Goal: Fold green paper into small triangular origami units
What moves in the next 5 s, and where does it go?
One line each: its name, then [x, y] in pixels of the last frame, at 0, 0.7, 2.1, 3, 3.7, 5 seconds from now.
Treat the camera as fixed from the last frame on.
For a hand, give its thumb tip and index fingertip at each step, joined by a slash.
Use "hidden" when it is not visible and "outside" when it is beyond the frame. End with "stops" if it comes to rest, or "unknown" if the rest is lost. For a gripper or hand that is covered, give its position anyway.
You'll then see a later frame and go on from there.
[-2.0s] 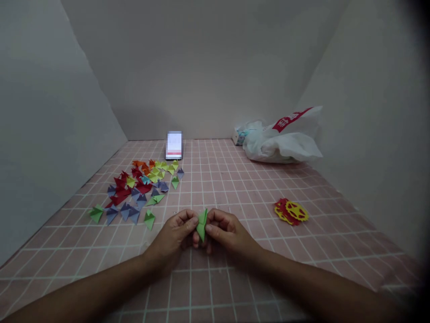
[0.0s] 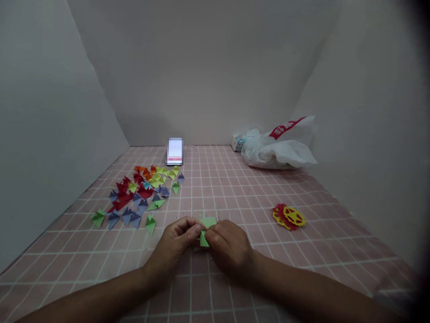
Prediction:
small folded green origami paper: [204, 238] [209, 240] [204, 234] [205, 226] [205, 221] [203, 226]
right hand: [208, 240]/[201, 242] [211, 236]/[205, 241] [210, 234]/[206, 228] [210, 225]/[208, 216] [209, 221]/[210, 225] [209, 230]/[206, 226]

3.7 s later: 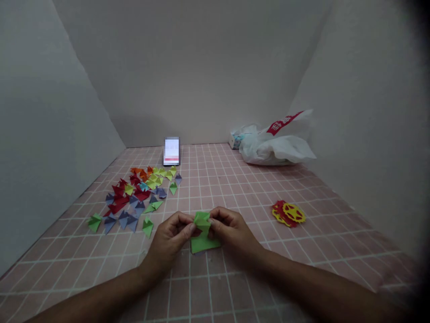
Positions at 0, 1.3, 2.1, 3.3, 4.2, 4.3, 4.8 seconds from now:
small folded green origami paper: [202, 222] [200, 227] [201, 228] [201, 234] [201, 237] stops
left hand: [197, 225]/[194, 229] [197, 225]/[199, 227] [198, 227]/[200, 228] [202, 230]/[199, 232] [202, 231]/[198, 233] [201, 230]/[198, 233] [202, 234]/[198, 236]
right hand: [206, 221]/[208, 225] [207, 230]/[203, 227] [208, 222]/[207, 234] [206, 230]/[210, 239] [205, 232]/[208, 240] [202, 233]/[205, 235] [202, 234]/[206, 240]

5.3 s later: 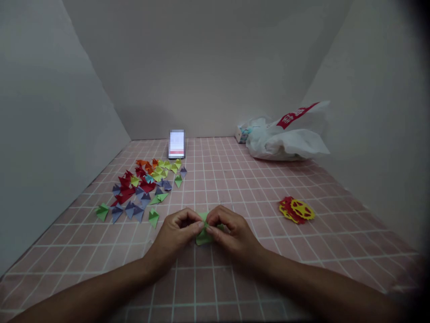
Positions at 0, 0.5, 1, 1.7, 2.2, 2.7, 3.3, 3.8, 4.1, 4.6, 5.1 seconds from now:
small folded green origami paper: [205, 229] [206, 229] [204, 230] [206, 229] [205, 222] [206, 221] stops
left hand: [205, 224]/[200, 228] [207, 225]/[205, 231] [204, 222]/[202, 230] [204, 219]/[202, 227] [201, 214]/[198, 222] [204, 217]/[201, 226] [206, 218]/[204, 227] [208, 222]/[204, 229] [208, 226]/[203, 234] [204, 220]/[199, 229] [203, 218]/[202, 228]
right hand: [207, 228]/[211, 234] [208, 229]/[215, 235] [207, 228]/[209, 228] [203, 229]/[212, 231] [201, 231]/[209, 233] [202, 229]/[211, 235] [205, 223]/[214, 232] [209, 221]/[216, 231] [208, 224]/[215, 229] [209, 219]/[218, 225] [210, 216]/[217, 224]

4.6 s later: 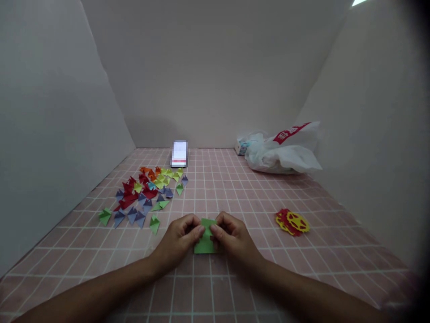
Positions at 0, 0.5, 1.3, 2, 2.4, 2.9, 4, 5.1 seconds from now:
small folded green origami paper: [208, 231] [208, 228] [207, 231] [205, 223] [196, 207] [199, 213] [202, 218] [202, 216]
left hand: [205, 227]/[199, 236] [203, 226]/[202, 236] [204, 227]/[201, 236] [205, 222]/[199, 231] [195, 208]/[189, 217] [198, 214]/[194, 221] [199, 219]/[198, 216] [200, 220]/[200, 213]
right hand: [209, 227]/[217, 233] [210, 224]/[216, 232] [207, 227]/[213, 236] [209, 219]/[212, 230] [208, 211]/[210, 213] [200, 215]/[204, 217] [206, 219]/[205, 212] [205, 217]/[203, 215]

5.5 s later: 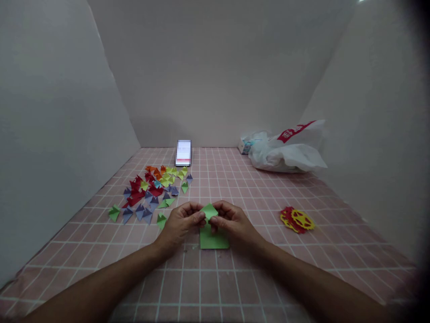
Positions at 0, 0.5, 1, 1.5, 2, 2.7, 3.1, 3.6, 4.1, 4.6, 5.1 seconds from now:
small folded green origami paper: [209, 213] [209, 213] [209, 214] [209, 214] [209, 216] [210, 215] [210, 219] [209, 218] [208, 217] [209, 216] [210, 223]
left hand: [206, 213]/[204, 211] [207, 216]/[205, 211] [208, 217]/[206, 213] [208, 217]/[206, 212] [207, 221]/[206, 215] [208, 217]/[205, 216] [209, 220]/[205, 217] [208, 218]/[204, 219] [206, 218]/[204, 220] [207, 220]/[207, 220] [208, 222]/[209, 223]
right hand: [209, 219]/[208, 213] [211, 217]/[209, 214] [212, 214]/[209, 214] [211, 217]/[210, 215] [211, 214]/[210, 216] [211, 222]/[211, 217] [210, 220]/[214, 218] [210, 219]/[213, 218] [210, 220]/[213, 220] [212, 220]/[213, 224] [211, 220]/[214, 227]

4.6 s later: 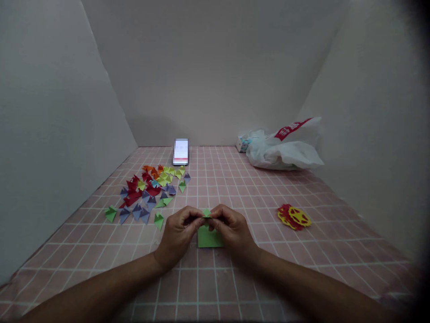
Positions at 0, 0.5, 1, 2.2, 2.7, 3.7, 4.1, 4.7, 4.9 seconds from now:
right hand: [209, 219]/[210, 223] [208, 218]/[212, 225] [211, 211]/[215, 217] [208, 217]/[211, 218] [208, 218]/[211, 220] [212, 210]/[210, 222] [208, 216]/[214, 225] stops

